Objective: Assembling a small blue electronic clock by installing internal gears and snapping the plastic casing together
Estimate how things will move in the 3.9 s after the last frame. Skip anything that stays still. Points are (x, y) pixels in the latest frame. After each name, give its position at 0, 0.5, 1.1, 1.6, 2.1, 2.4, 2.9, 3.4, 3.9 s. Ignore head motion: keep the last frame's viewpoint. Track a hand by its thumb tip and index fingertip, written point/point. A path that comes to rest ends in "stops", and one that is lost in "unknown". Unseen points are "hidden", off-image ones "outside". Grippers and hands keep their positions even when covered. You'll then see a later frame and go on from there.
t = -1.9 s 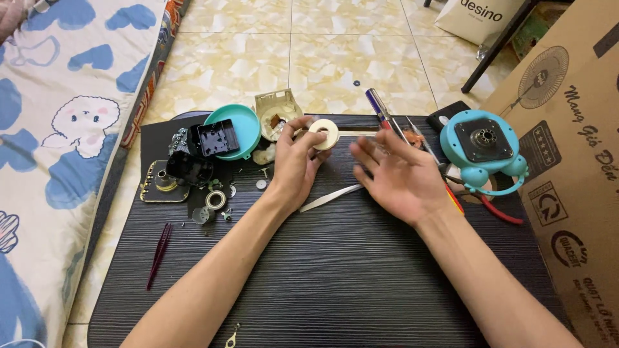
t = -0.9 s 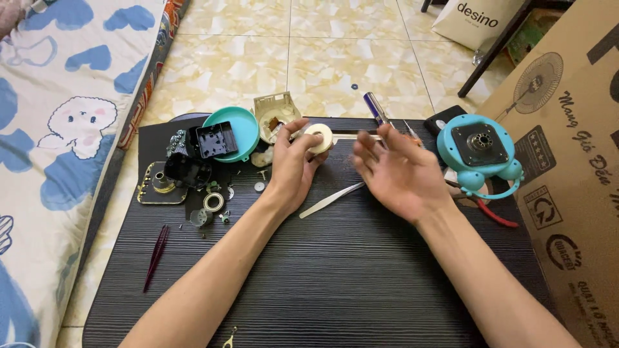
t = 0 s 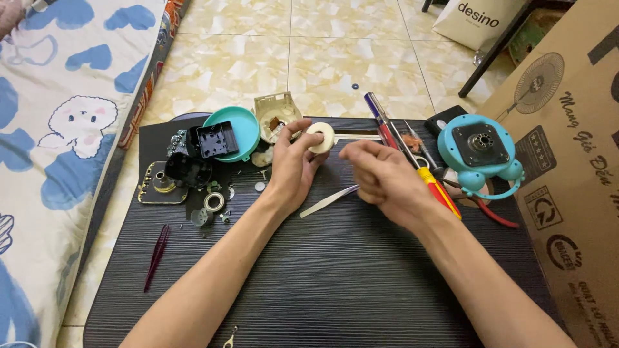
right hand: (348, 148)/(341, 151) (380, 121)/(374, 125) (387, 129)/(372, 129) (342, 154)/(340, 162) (408, 117)/(396, 117) (362, 137)/(358, 137) (391, 123)/(380, 127) (344, 155)/(337, 162) (398, 121)/(389, 114)

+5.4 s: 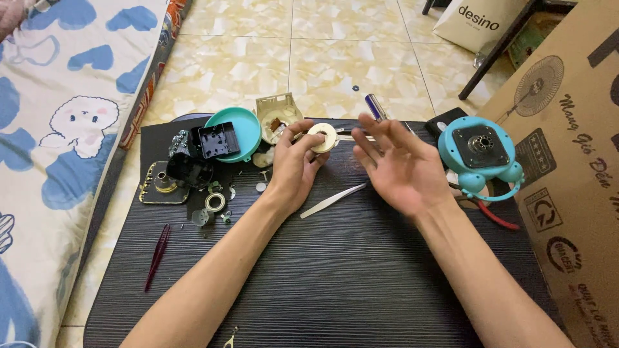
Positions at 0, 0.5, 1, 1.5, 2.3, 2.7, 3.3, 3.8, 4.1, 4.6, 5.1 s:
cream plastic spool: (323, 137) (328, 133) (322, 131) (322, 131) (323, 132) (325, 132) (322, 167) (317, 173) (324, 176) stops
thin copper wire: hidden (362, 159) (357, 159) (358, 159) (358, 160) (357, 161) (361, 159) (363, 157) (362, 157) (358, 151) (349, 147)
left hand: (324, 136)/(311, 121) (320, 129)/(321, 121) (315, 128)/(317, 121) (315, 128)/(316, 121) (314, 128)/(316, 120) (315, 127)/(317, 121) (321, 162)/(326, 149) (310, 166)/(316, 159) (339, 176)/(338, 171) (349, 196)/(340, 188) (347, 153)/(343, 141)
right hand: (397, 119)/(384, 119) (373, 134)/(362, 132) (365, 149)/(353, 138) (364, 151)/(356, 151) (377, 128)/(363, 129) (367, 140)/(358, 136) (382, 144)/(375, 118) (385, 179)/(356, 145) (374, 170)/(361, 153) (367, 157)/(361, 138) (351, 161)/(365, 114)

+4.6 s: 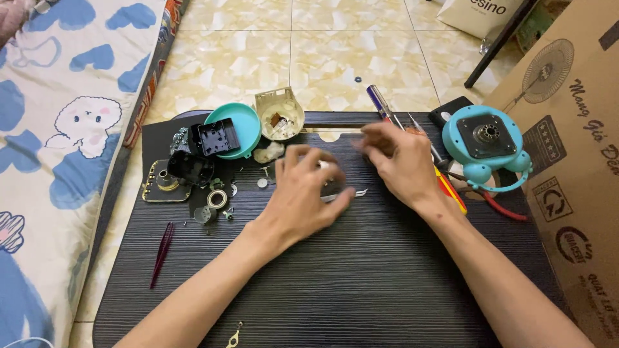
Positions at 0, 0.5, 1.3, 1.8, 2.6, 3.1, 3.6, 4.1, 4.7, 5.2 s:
thin copper wire: (358, 147) (348, 143) (354, 129) (358, 133) (344, 131) (339, 142) (346, 140) (344, 143) (346, 142) (354, 142)
left hand: (349, 192)/(339, 184) (347, 149)/(342, 137) (343, 132)/(342, 133) (364, 142)/(362, 133) (342, 121)/(344, 118) (340, 136)/(334, 130) (349, 150)/(344, 139) (344, 150)/(345, 143) (343, 141)/(344, 135) (343, 149)/(356, 139)
right hand: (366, 152)/(360, 133) (350, 157)/(363, 109) (367, 131)/(371, 122) (357, 136)/(353, 121) (339, 147)/(346, 122) (345, 157)/(337, 161) (347, 144)/(341, 146) (348, 148)/(342, 150) (343, 151)/(339, 156) (356, 146)/(356, 138)

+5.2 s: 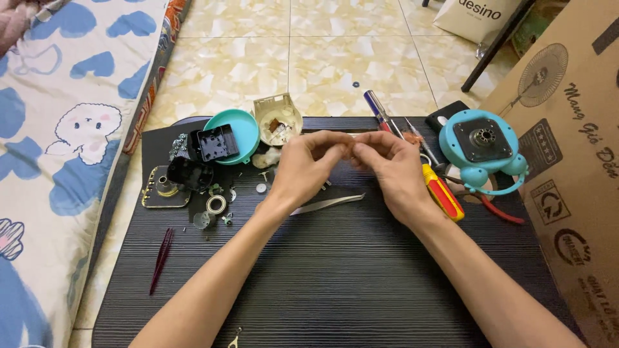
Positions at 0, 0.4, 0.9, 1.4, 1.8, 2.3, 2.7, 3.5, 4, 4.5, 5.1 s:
thin copper wire: (352, 143) (353, 144) (342, 145) (348, 143) (343, 146) (341, 148) (351, 148) (341, 139) (342, 147) (341, 150) (349, 150)
left hand: (341, 151)/(354, 140) (348, 148)/(354, 136) (343, 145)/(343, 127) (351, 146)/(344, 126) (340, 143)/(347, 135) (334, 146)/(323, 130) (354, 161)/(349, 142) (337, 144)/(339, 135) (339, 152)/(341, 145) (338, 147)/(343, 139) (346, 149)/(351, 140)
right hand: (354, 148)/(354, 140) (355, 146)/(352, 138) (342, 153)/(337, 150) (346, 154)/(340, 153) (347, 152)/(341, 151) (351, 161)/(344, 157) (350, 145)/(341, 139) (349, 141)/(340, 127) (349, 150)/(344, 149) (340, 163)/(339, 167) (352, 157)/(343, 155)

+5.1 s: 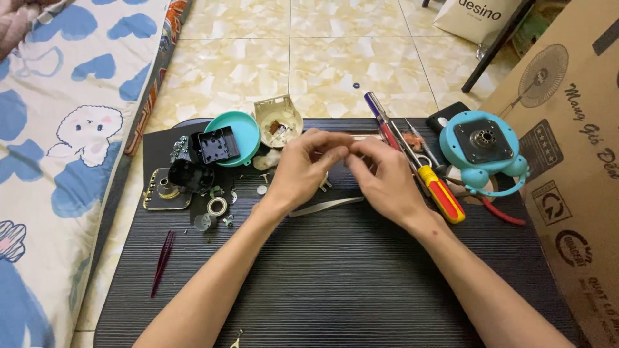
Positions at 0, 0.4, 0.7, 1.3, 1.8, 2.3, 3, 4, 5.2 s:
cream plastic spool: (324, 181) (324, 181) (324, 181) (324, 181) (324, 181) hidden hidden (260, 178) (311, 144)
thin copper wire: (348, 151) (357, 147) (382, 142) (421, 135) (409, 134) stops
silver curved tweezers: (328, 205) (328, 205) (328, 205) (328, 205) (328, 205) (335, 208) (321, 183) (331, 199) (315, 199)
left hand: (345, 150)/(350, 141) (356, 155)/(358, 135) (380, 162)/(365, 132) (346, 149)/(348, 144) (348, 192)/(337, 172) (338, 210)/(334, 204) (320, 186)/(310, 185) (328, 188)/(318, 159) (306, 154)/(296, 139)
right hand: (351, 158)/(342, 156) (358, 165)/(355, 142) (386, 145)/(383, 141) (425, 135)/(422, 120) (387, 156)/(380, 151) (364, 131)/(343, 136) (330, 192)/(323, 173) (350, 194)/(345, 189) (333, 186)/(332, 176)

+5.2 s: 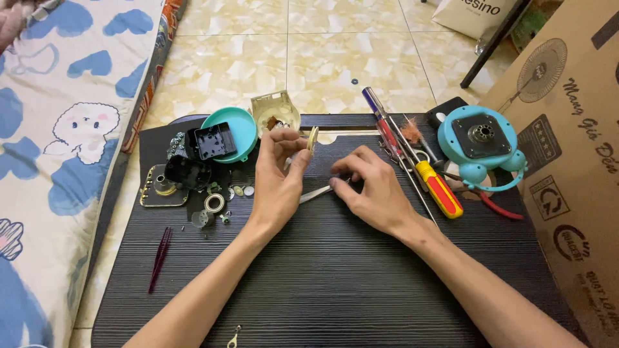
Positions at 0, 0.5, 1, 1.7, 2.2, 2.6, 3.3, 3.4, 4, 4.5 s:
cream plastic spool: (312, 139) (311, 144) (311, 145) (309, 144) (301, 122) (289, 116) (289, 122) stops
left hand: (307, 150)/(297, 136) (299, 150)/(295, 135) (297, 153)/(297, 132) (292, 151)/(297, 130) (297, 162)/(298, 151) (297, 176)/(306, 170) (304, 178)/(309, 169) (317, 181)/(316, 169) (321, 201)/(328, 182) (435, 153)/(450, 149)
right hand: (334, 182)/(332, 173) (323, 167)/(327, 158) (317, 161)/(320, 153) (324, 158)/(323, 151) (313, 127)/(317, 120) (300, 120)/(301, 111) (307, 121)/(305, 117) (320, 127)/(318, 123) (352, 188)/(348, 181) (454, 165)/(457, 159)

